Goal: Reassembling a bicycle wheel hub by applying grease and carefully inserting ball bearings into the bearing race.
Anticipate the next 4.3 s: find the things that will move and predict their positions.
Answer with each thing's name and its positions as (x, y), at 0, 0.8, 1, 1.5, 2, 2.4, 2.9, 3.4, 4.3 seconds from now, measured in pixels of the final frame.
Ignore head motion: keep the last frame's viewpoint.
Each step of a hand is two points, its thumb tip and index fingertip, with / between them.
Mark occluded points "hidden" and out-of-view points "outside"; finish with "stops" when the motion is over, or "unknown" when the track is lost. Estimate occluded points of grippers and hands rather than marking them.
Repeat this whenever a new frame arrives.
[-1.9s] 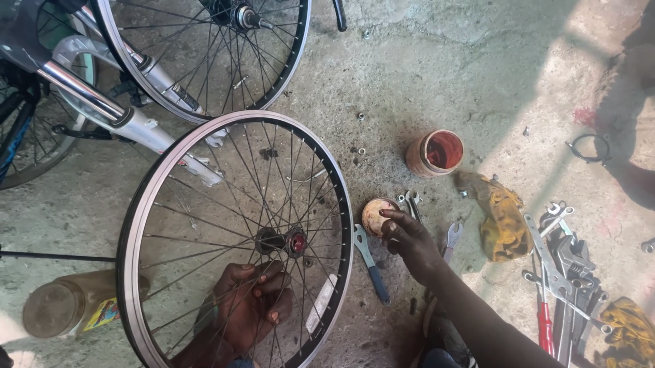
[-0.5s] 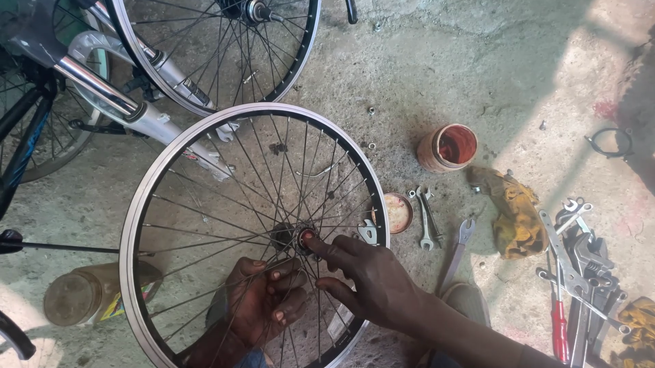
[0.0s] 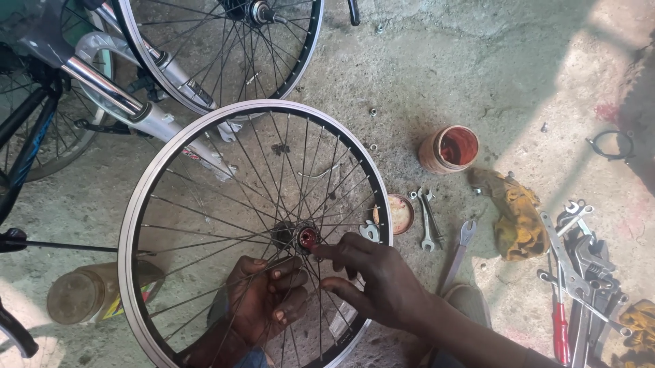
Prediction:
bicycle wheel with silver-black rim and greased hub: (291, 236) (292, 235) (291, 235) (288, 235) (302, 238) (322, 239) (318, 243) (289, 240) (295, 238)
left hand: (262, 264)/(270, 276) (263, 262)/(270, 275) (262, 262)/(269, 274) (261, 261)/(267, 275) (271, 253)/(276, 276) (273, 236)/(273, 268) (308, 270)/(338, 263) (281, 245)/(314, 248) (288, 243)/(316, 246)
right hand: (323, 282)/(317, 253) (321, 285)/(312, 241) (322, 294)/(310, 248) (318, 304)/(303, 245) (332, 279)/(346, 200) (352, 274)/(373, 187) (387, 247)/(373, 190) (429, 176)/(459, 148) (439, 176)/(458, 141)

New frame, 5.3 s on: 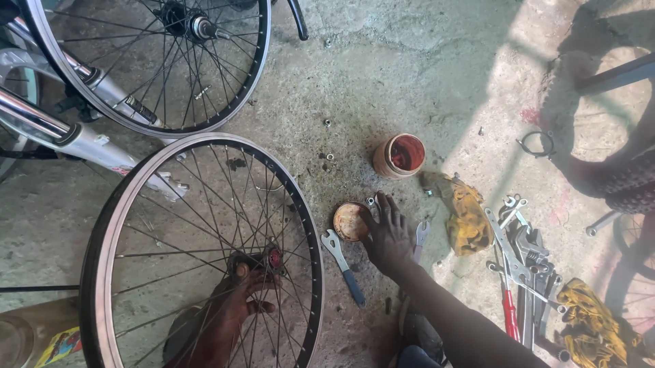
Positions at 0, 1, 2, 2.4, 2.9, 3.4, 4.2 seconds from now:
bicycle wheel with silver-black rim and greased hub: (250, 262) (254, 262) (231, 262) (104, 252) outside outside outside
left hand: (242, 266)/(267, 265) (245, 267)/(272, 266) (222, 270)/(254, 272) (73, 283)/(172, 254) outside/(146, 367) outside outside/(145, 361)
right hand: (361, 234)/(361, 210) (356, 237)/(355, 236) (380, 248)/(375, 233) (412, 347)/(405, 323) (624, 359)/outside outside outside

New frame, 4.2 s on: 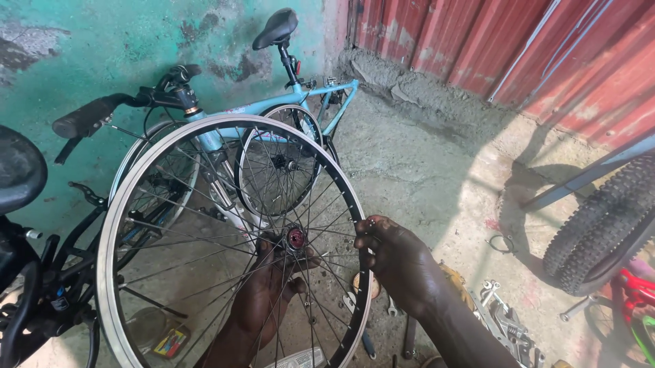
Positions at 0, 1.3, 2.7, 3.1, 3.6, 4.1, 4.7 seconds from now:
bicycle wheel with silver-black rim and greased hub: (283, 240) (293, 248) (296, 249) (297, 249) (292, 244) stops
left hand: (264, 245)/(291, 238) (275, 244)/(309, 247) (278, 244)/(316, 246) (282, 245)/(317, 247) (277, 241)/(314, 242) (276, 244)/(308, 241) (274, 241)/(308, 244)
right hand: (379, 223)/(367, 226) (337, 256)/(337, 250) (306, 292)/(316, 257) (311, 291)/(316, 253) (305, 293)/(310, 246) (300, 307)/(299, 258) (301, 304)/(299, 256)

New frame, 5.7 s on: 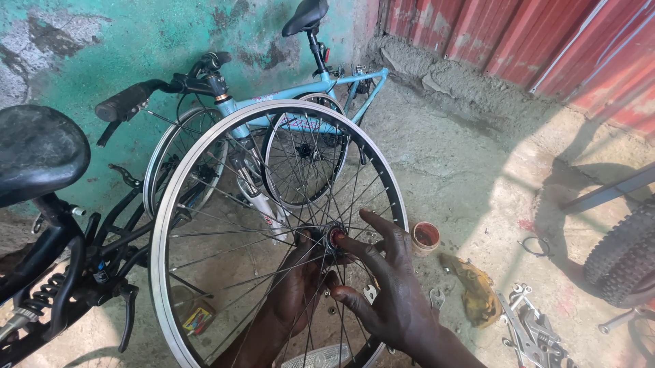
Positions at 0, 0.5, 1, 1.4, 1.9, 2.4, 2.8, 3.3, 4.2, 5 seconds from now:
bicycle wheel with silver-black rim and greased hub: (320, 237) (327, 240) (351, 224) (335, 232) (301, 226) (299, 215) (300, 222) (305, 224) (303, 234) (310, 232)
left hand: (304, 235)/(340, 236) (310, 233)/(344, 244) (337, 255)/(350, 268) (313, 236)/(359, 250) (286, 235)/(299, 236) (286, 224)/(298, 232) (290, 229)/(302, 230) (295, 231)/(304, 228) (291, 239)/(303, 252) (299, 237)/(308, 250)
right hand: (332, 288)/(338, 241) (337, 301)/(360, 216) (360, 261)/(408, 204) (379, 252)/(390, 219) (436, 268)/(430, 248) (400, 298)/(396, 272) (394, 303)/(388, 273) (387, 301)/(386, 271) stops

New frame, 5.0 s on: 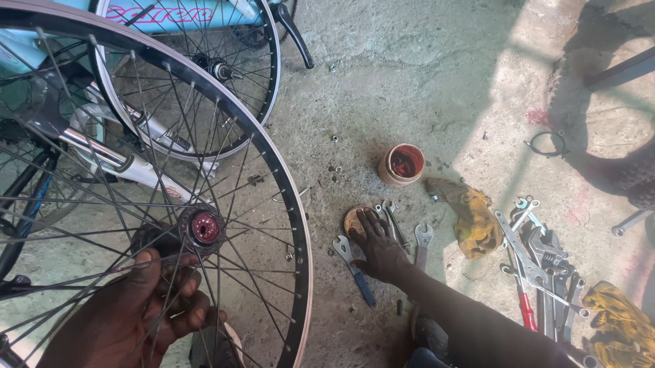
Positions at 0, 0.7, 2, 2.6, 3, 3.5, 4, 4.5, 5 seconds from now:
bicycle wheel with silver-black rim and greased hub: (179, 235) (200, 226) (138, 319) (157, 308) (142, 318) (153, 306) (146, 303) (144, 302) (131, 309)
left hand: (146, 257)/(181, 265) (167, 245)/(207, 255) (95, 332)/(165, 343) (113, 328)/(169, 325) (100, 332)/(154, 346) (122, 328)/(161, 332) (112, 319)/(158, 336) (112, 324)/(158, 332) (95, 324)/(155, 336)
right hand: (353, 264)/(349, 231) (374, 225)/(372, 217) outside outside outside unknown

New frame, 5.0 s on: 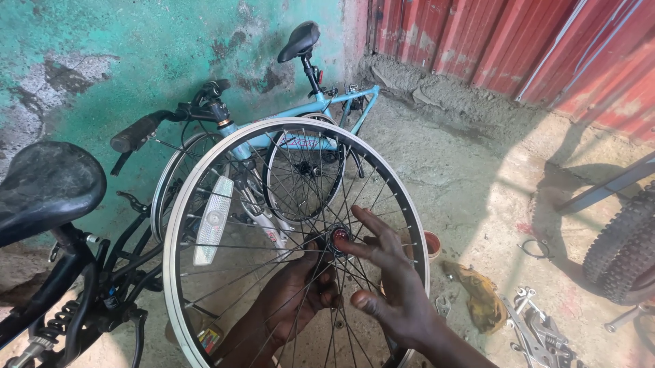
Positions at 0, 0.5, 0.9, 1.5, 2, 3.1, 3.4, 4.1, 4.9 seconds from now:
bicycle wheel with silver-black rim and greased hub: (326, 240) (328, 241) (340, 245) (341, 227) (301, 219) (311, 214) stops
left hand: (312, 245)/(333, 256) (313, 246)/(331, 260) (304, 262)/(351, 270) (314, 235)/(362, 250) (293, 228)/(307, 237) (297, 224)/(314, 226) (299, 224)/(315, 227) (299, 226)/(318, 230) (297, 231)/(310, 232)
right hand: (353, 298)/(330, 250) (354, 285)/(355, 265) (373, 272)/(388, 240) (427, 234)/(402, 234) (434, 209)/(430, 207) (383, 305)/(383, 288) (382, 301)/(386, 288) (385, 301)/(387, 292) (391, 288)/(398, 286)

